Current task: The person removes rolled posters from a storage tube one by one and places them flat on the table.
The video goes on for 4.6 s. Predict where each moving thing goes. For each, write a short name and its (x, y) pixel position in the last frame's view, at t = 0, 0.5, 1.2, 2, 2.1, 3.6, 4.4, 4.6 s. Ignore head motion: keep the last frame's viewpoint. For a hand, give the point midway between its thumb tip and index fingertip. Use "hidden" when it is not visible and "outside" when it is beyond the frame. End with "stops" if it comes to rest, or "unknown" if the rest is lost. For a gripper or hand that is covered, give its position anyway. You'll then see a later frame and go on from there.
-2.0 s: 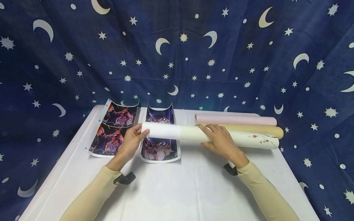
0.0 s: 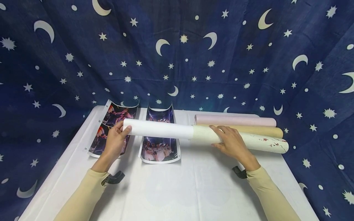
World Champions poster with white back: (159, 130) (160, 127) (152, 114) (151, 115) (152, 115) (186, 115) (190, 113) (189, 110)
cream floral storage tube: (241, 140) (246, 141) (245, 150) (243, 143) (243, 142) (239, 130) stops
yellow storage tube: (240, 130) (240, 130) (240, 130) (239, 130) (239, 129) (234, 118) stops
pink storage tube: (236, 121) (236, 121) (236, 121) (236, 119) (236, 119) (232, 109) stops
left hand: (130, 124) (125, 121) (114, 113) (114, 114) (114, 114) (149, 111) (156, 110) (171, 117)
right hand: (213, 136) (218, 135) (219, 149) (217, 143) (217, 142) (202, 128) (208, 122) (203, 123)

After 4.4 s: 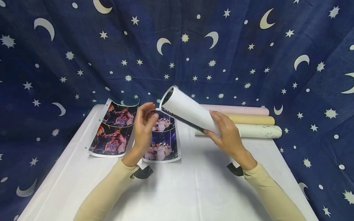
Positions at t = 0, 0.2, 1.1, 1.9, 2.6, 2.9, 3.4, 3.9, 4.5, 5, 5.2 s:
World Champions poster with white back: (191, 113) (190, 109) (186, 120) (186, 123) (185, 128) (181, 124) (164, 98) (174, 104) (186, 125) (188, 134) (195, 134)
left hand: (157, 109) (172, 117) (171, 123) (162, 121) (161, 122) (156, 118) (144, 110) (150, 113) (140, 113) (154, 128) (159, 131)
right hand: (209, 122) (204, 123) (201, 126) (208, 126) (211, 127) (215, 123) (210, 125) (210, 121) (228, 130) (232, 135) (237, 138)

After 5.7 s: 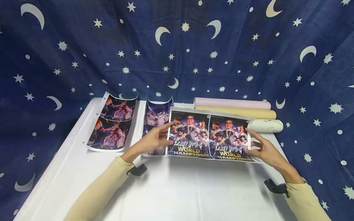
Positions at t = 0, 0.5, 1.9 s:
World Champions poster with white back: (210, 135) (224, 144) (233, 150)
left hand: (175, 133) (192, 141) (205, 150)
right hand: (247, 140) (255, 144) (261, 150)

